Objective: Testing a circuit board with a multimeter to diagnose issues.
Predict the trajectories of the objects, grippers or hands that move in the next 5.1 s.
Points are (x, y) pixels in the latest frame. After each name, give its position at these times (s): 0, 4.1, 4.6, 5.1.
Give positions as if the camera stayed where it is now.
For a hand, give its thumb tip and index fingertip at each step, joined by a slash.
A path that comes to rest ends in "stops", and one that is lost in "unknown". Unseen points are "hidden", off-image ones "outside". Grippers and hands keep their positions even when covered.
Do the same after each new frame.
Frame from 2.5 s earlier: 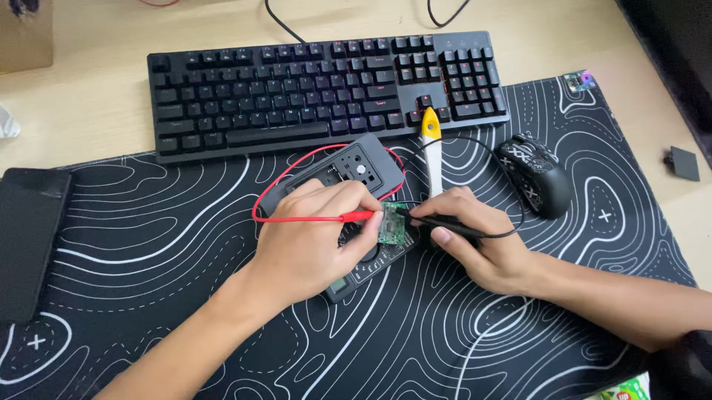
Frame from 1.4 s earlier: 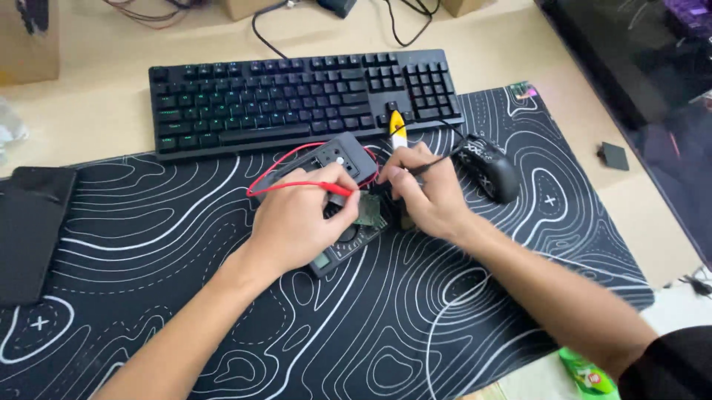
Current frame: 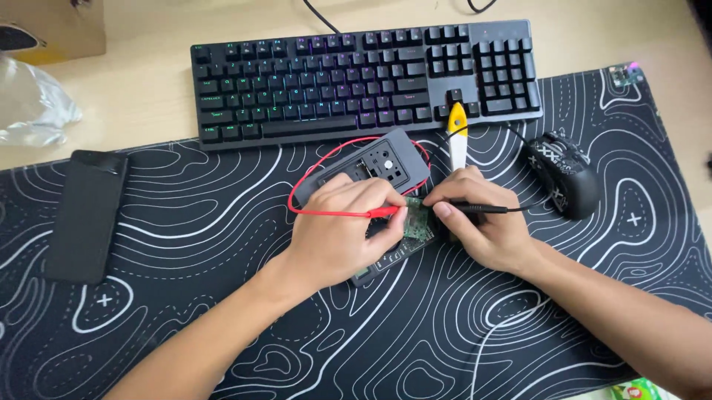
red multimeter probe: (384, 211) (454, 207) (458, 216) (438, 223)
black multimeter probe: (472, 208) (500, 231) (509, 240) (489, 243)
right hand: (437, 202)/(427, 201) (457, 215)/(449, 200) (463, 223)/(452, 205) (441, 230)/(429, 216)

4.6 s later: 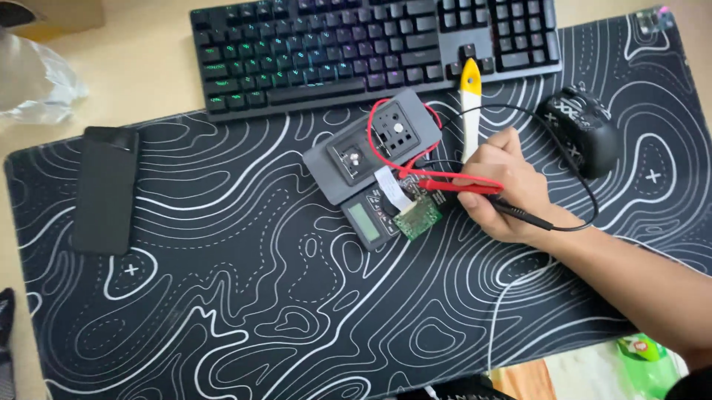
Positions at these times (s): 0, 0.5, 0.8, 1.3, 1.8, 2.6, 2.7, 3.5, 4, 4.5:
red multimeter probe: (458, 187) (437, 194) (429, 174) (371, 206) (382, 210) (377, 212) (384, 221) (381, 218) (385, 220) (390, 222)
black multimeter probe: (510, 209) (489, 213) (491, 193) (457, 229) (442, 224) (455, 217) (457, 214) (466, 200) (471, 194) (474, 190)
small green circuit board: (417, 218) (417, 218) (417, 218) (417, 218) (406, 227) (408, 190) (410, 180) (395, 167) (396, 172) (400, 169)
right hand: (463, 194)/(452, 175) (440, 201)/(428, 188) (416, 191)/(418, 172) (401, 270)/(411, 192) (392, 243)/(405, 197) (402, 218)/(413, 180) (402, 214)/(414, 181) (408, 200)/(430, 169) (417, 200)/(429, 165) (424, 198)/(428, 163)

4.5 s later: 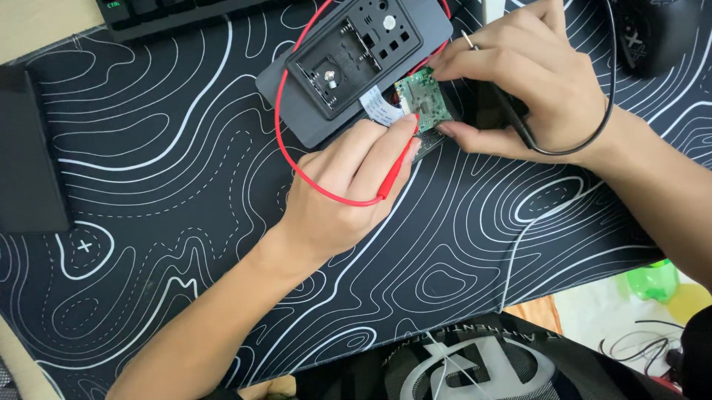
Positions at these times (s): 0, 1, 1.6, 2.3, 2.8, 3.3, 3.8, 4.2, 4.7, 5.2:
red multimeter probe: (397, 167) (397, 166) (399, 155) (404, 153) (420, 170) (410, 166) (407, 145) (408, 154) (406, 144) (407, 143)
black multimeter probe: (510, 111) (508, 120) (545, 111) (532, 90) (538, 97) (539, 119) (538, 76) (533, 77) (508, 94) (510, 96)
small green circuit board: (424, 100) (425, 113) (437, 97) (431, 102) (433, 99) (432, 92) (441, 88) (437, 96) stops
left hand: (411, 140)/(408, 119) (414, 138)/(410, 121) (418, 131)/(418, 107) (420, 125)/(411, 114) (417, 135)/(423, 111) (421, 126)/(417, 101) (423, 122)/(423, 98) (420, 124)/(419, 106) (429, 120)/(422, 117) (427, 121)/(425, 118)
right hand: (440, 127)/(444, 76) (439, 149)/(446, 83) (499, 88)/(458, 66) (472, 99)/(463, 90) (494, 112)/(500, 92) (494, 135)/(492, 119) (484, 94)/(491, 73) (504, 80)/(493, 66) (475, 92)/(462, 71) (472, 96)/(463, 83)

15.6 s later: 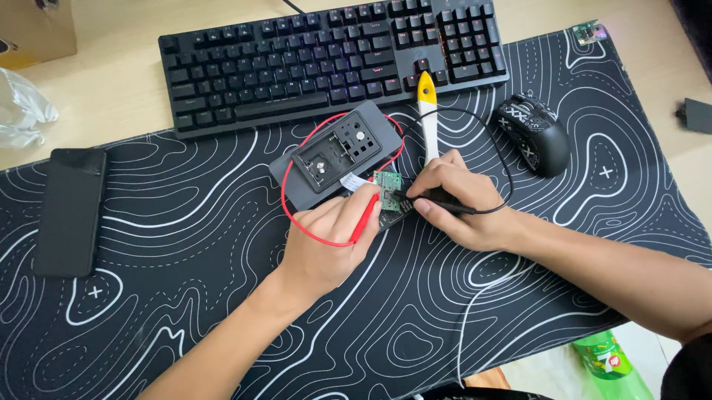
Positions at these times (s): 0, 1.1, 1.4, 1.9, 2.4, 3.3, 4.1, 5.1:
right hand: (417, 201)/(409, 196) (415, 197)/(407, 189) (418, 197)/(409, 191) (418, 193)/(410, 186) (419, 193)/(411, 185) (417, 189)/(412, 182) (416, 186)/(411, 177) (409, 210)/(404, 197)

